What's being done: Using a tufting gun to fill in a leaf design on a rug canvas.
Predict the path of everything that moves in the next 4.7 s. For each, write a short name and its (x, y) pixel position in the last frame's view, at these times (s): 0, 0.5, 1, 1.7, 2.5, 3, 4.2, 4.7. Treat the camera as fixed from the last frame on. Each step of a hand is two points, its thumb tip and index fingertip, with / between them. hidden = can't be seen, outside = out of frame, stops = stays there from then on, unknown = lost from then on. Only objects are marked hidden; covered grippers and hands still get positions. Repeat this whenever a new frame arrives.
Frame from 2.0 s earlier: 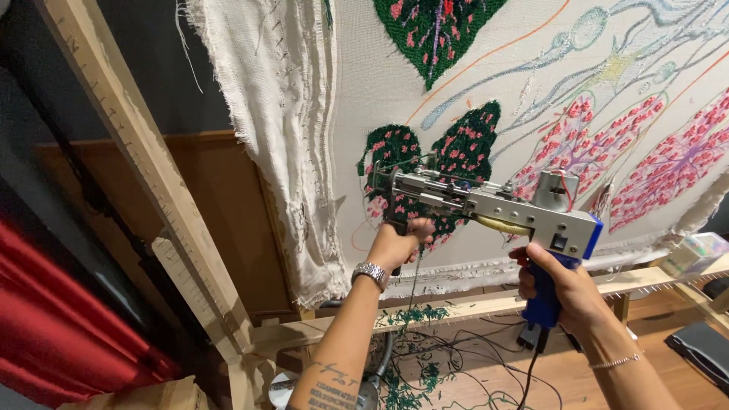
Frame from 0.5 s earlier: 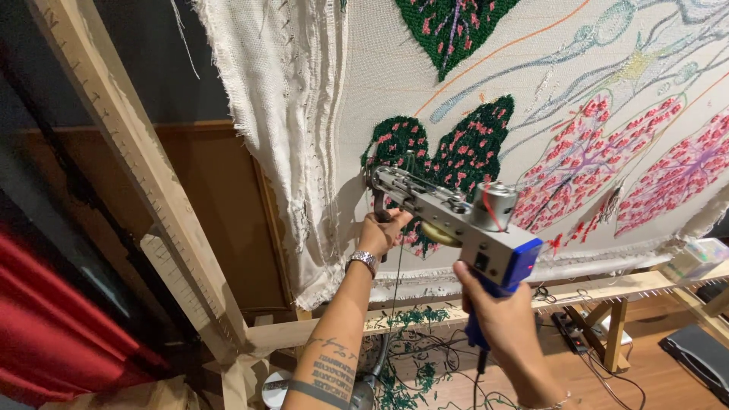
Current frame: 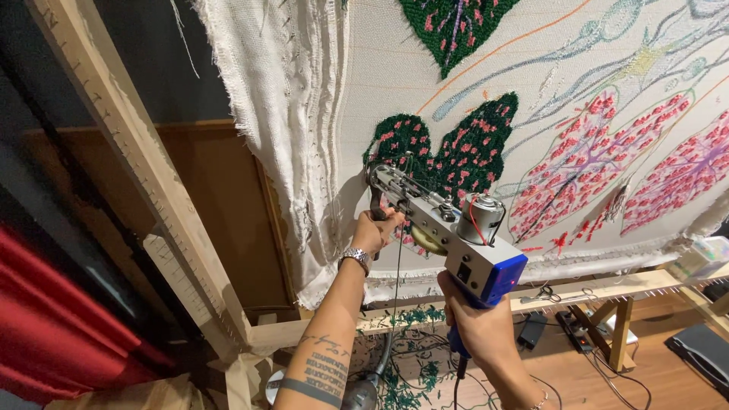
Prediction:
silver and blue tufting gun: (450, 232) (457, 229) (466, 227) (503, 230) (478, 233) (453, 231) (463, 225) (487, 229)
left hand: (402, 214)/(394, 217) (407, 209)/(401, 214) (406, 207)/(401, 209) (438, 218)/(438, 220) (428, 236)/(425, 234) (413, 226)/(407, 224) (409, 209)/(410, 205) (421, 216)/(420, 213)
right hand: (442, 282)/(447, 288) (448, 277)/(449, 282) (457, 281)/(458, 282) (502, 287)/(501, 269) (479, 290)/(479, 281) (452, 280)/(457, 282) (453, 277)/(456, 280) (478, 284)/(482, 272)

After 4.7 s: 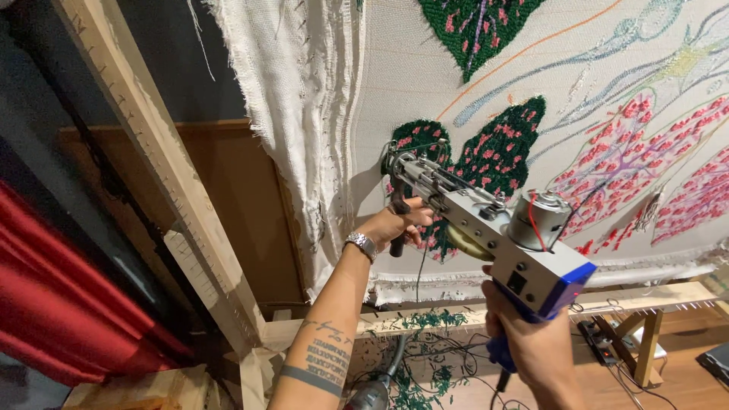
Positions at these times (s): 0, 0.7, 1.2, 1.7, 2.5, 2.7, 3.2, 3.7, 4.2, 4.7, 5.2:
silver and blue tufting gun: (499, 232) (511, 231) (494, 231) (481, 229) (461, 222) (463, 219) (472, 217) (494, 222) (516, 228) (492, 229) (473, 221)
left hand: (432, 217)/(431, 214) (447, 223)/(452, 225) (440, 231)/(438, 238) (432, 222)/(433, 229) (410, 208)/(410, 211) (413, 207)/(413, 205) (416, 201)/(416, 202) (434, 211)/(432, 214) (450, 225)/(449, 223) (439, 240)/(434, 240) (428, 222)/(426, 225)
right hand: (487, 289)/(492, 276) (512, 293)/(509, 276) (496, 290)/(496, 280) (478, 285)/(481, 275) (453, 272)/(460, 274) (455, 271)/(461, 275) (460, 272)/(466, 282) (486, 281)/(487, 267) (512, 285)/(513, 272) (493, 286)/(490, 275) (467, 275)/(469, 268)

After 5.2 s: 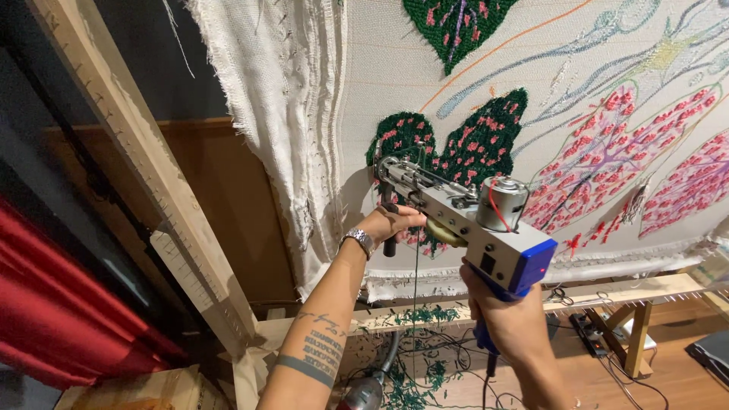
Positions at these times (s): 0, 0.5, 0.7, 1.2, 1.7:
silver and blue tufting gun: (469, 219) (451, 230) (460, 240) (453, 233) (454, 219)
left hand: (425, 219)/(423, 222) (411, 216)/(408, 215) (414, 221)/(412, 220) (409, 214)/(409, 214) (405, 207)/(401, 208)
right hand: (463, 272)/(466, 266) (447, 281)/(456, 269) (454, 292)/(462, 280) (452, 284)/(458, 278) (448, 270)/(448, 275)

